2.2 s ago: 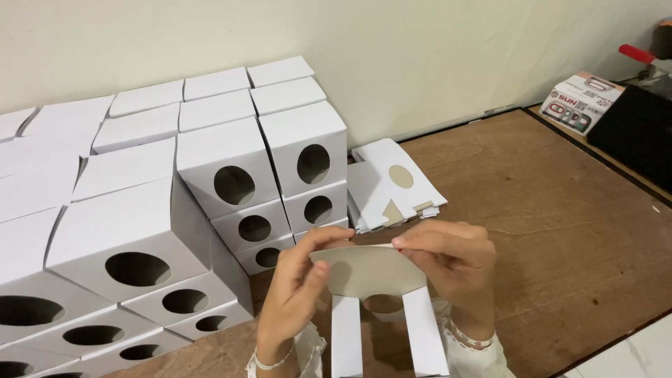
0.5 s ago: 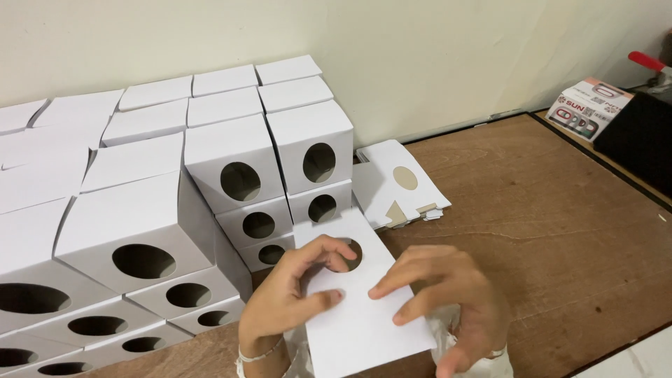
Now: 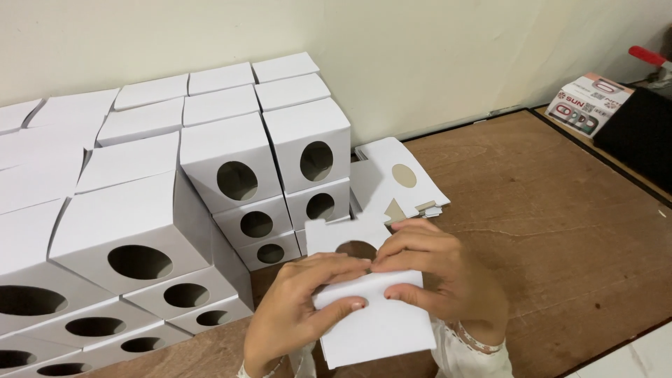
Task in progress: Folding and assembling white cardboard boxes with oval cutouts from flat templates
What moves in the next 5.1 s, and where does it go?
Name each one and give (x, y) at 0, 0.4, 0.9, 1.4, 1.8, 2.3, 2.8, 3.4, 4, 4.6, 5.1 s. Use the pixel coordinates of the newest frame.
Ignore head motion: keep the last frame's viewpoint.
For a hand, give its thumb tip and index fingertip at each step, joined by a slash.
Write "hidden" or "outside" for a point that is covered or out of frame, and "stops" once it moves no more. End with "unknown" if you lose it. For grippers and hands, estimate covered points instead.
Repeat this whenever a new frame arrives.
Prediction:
white cardboard box with oval cutout: (370, 299) (382, 308) (377, 291) (372, 235) (373, 253) (367, 240) (376, 262) (384, 263) (359, 237) (375, 203) (359, 224)
left hand: (368, 301)/(372, 264) (359, 276)/(376, 269) (324, 248)/(330, 213) (403, 303)/(296, 206) (411, 304)/(322, 218) (403, 290)/(333, 218) (408, 304)/(370, 215) (422, 314)/(392, 219) (398, 276)/(368, 208) (379, 268)/(317, 199) (297, 238)/(312, 249)
right hand: (382, 293)/(373, 273) (385, 266)/(378, 268) (406, 236)/(380, 244) (437, 211)/(419, 182) (381, 243)/(372, 196) (409, 235)/(409, 179) (414, 257)/(410, 225) (408, 236)/(407, 217) (405, 234)/(398, 169) (409, 229)/(450, 158) (390, 271)/(418, 192)

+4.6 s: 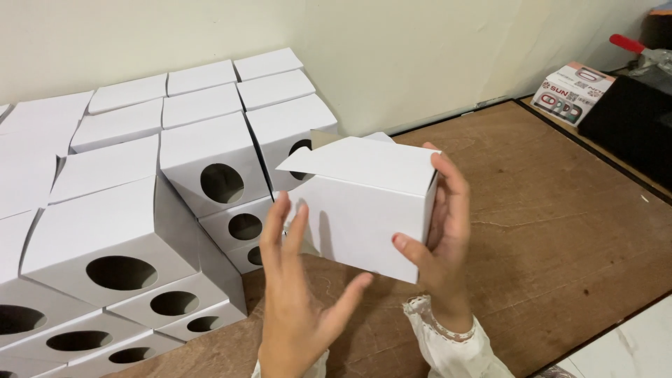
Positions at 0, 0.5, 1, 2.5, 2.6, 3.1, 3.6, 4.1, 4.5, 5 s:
white cardboard box with oval cutout: (362, 208) (346, 230) (314, 240) (313, 215) (307, 219) (306, 239) (300, 237) (309, 207) (328, 243) (308, 285)
white cardboard box with oval cutout: (113, 239) (113, 239) (113, 239) (113, 239) (113, 239) (113, 239) (113, 239) (113, 239) (96, 268) (106, 251)
left hand: (369, 273)/(302, 206) (284, 246)/(300, 256) (261, 258)/(279, 264) (252, 247)/(266, 247) (251, 258)/(272, 270) (276, 298)/(282, 289) (224, 304)/(268, 307) (203, 240)/(203, 227) (299, 240)/(274, 217) (253, 285)/(242, 244)
right hand: (397, 233)/(436, 158) (378, 280)/(405, 196) (354, 282)/(376, 180) (355, 289)/(390, 180) (348, 292)/(381, 186) (364, 310)/(393, 184) (352, 305)/(392, 194) (353, 272)/(388, 189) (348, 303)/(377, 245) (342, 335)/(335, 322)

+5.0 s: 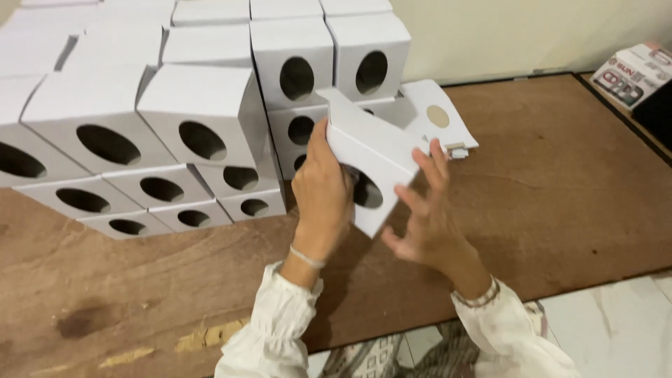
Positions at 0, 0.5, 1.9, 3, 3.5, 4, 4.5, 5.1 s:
white cardboard box with oval cutout: (370, 163) (394, 213) (355, 182) (345, 180) (345, 180) (359, 197) stops
left hand: (326, 153)/(325, 115) (366, 209)/(357, 196) (329, 184)/(326, 187) (363, 214)/(352, 220) (368, 209)/(362, 208) (353, 196)/(335, 186) (343, 193)/(322, 180) (349, 198)/(333, 176)
right hand: (381, 221)/(392, 188) (399, 226)/(433, 191) (369, 214)/(395, 173) (359, 237)/(372, 170) (367, 203)/(363, 161) (369, 199)/(358, 178) (371, 191)/(364, 176) (367, 214)/(364, 174)

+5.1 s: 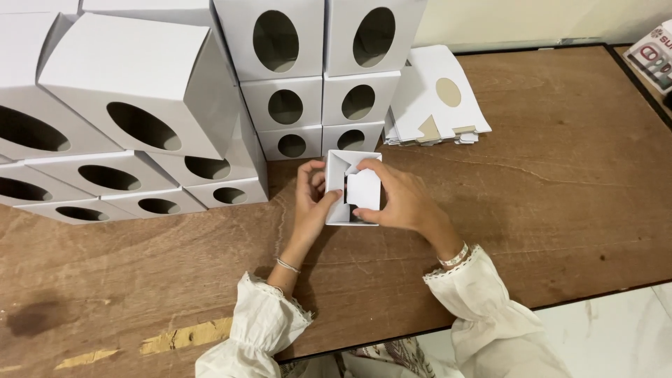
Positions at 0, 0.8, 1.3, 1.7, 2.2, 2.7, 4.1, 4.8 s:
white cardboard box with oval cutout: (353, 188) (345, 180) (351, 173) (346, 178) (341, 178) (343, 176) (301, 172) (294, 167)
white cardboard box with oval cutout: (140, 88) (140, 88) (140, 88) (140, 88) (140, 88) (140, 88) (140, 88) (148, 77)
left hand: (339, 192)/(322, 165) (329, 183)/(313, 152) (337, 191)/(306, 147) (333, 188)/(309, 149) (328, 186)/(302, 149) (324, 180)/(307, 158) (222, 168)/(219, 161) (233, 129)/(231, 137)
right hand: (359, 214)/(358, 166) (351, 200)/(368, 155) (354, 196)/(375, 141) (349, 202)/(369, 147) (347, 198)/(374, 147) (353, 194)/(376, 150) (324, 198)/(337, 144) (309, 185)/(330, 155)

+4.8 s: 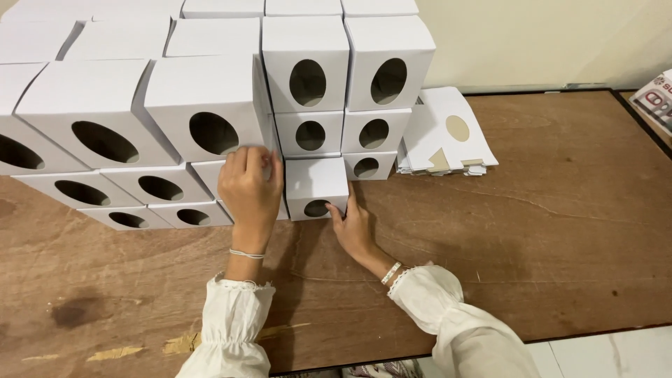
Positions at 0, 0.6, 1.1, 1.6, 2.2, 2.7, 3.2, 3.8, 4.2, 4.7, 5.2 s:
white cardboard box template with oval cutout: (446, 132) (446, 132) (446, 130) (491, 117) (507, 163) (465, 157) (502, 151) (473, 178) (418, 154) (416, 140) (410, 156)
left hand: (269, 153)/(268, 159) (401, 183)/(405, 190) (438, 181)/(422, 155) (455, 152)/(434, 135) (401, 223)/(449, 188) (393, 222)/(421, 157) (421, 208)/(458, 155) (399, 268)/(369, 107) (369, 199)/(358, 186) (315, 152)/(312, 178) (318, 163)/(319, 189)
right hand: (329, 206)/(350, 180) (446, 148)/(458, 136) (445, 143)/(455, 132) (496, 121)/(499, 133) (460, 230)/(486, 173) (438, 212)/(442, 160) (439, 199)/(438, 141) (504, 164)/(445, 153) (453, 198)/(443, 153) (451, 142)/(466, 159) (496, 145)/(490, 183)

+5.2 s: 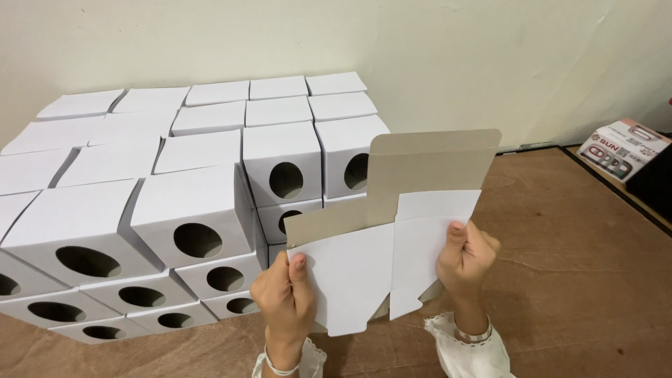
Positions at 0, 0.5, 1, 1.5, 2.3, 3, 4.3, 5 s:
white cardboard box template with oval cutout: (383, 242) (394, 279) (384, 247) (364, 237) (366, 240) (367, 258) (396, 317) (396, 308)
left hand: (297, 261)/(301, 283) (370, 346)/(385, 284) (387, 303)/(368, 225) (374, 275)/(350, 223) (382, 295)/(379, 226) (381, 304)/(359, 223) (350, 365)/(341, 361) (373, 302)/(348, 317)
right hand: (457, 225)/(462, 258) (468, 242)/(457, 243) (421, 260)/(426, 225) (373, 280)/(372, 251) (384, 251)/(385, 258) (406, 261)/(400, 238) (475, 280)/(434, 303) (498, 311)/(466, 318)

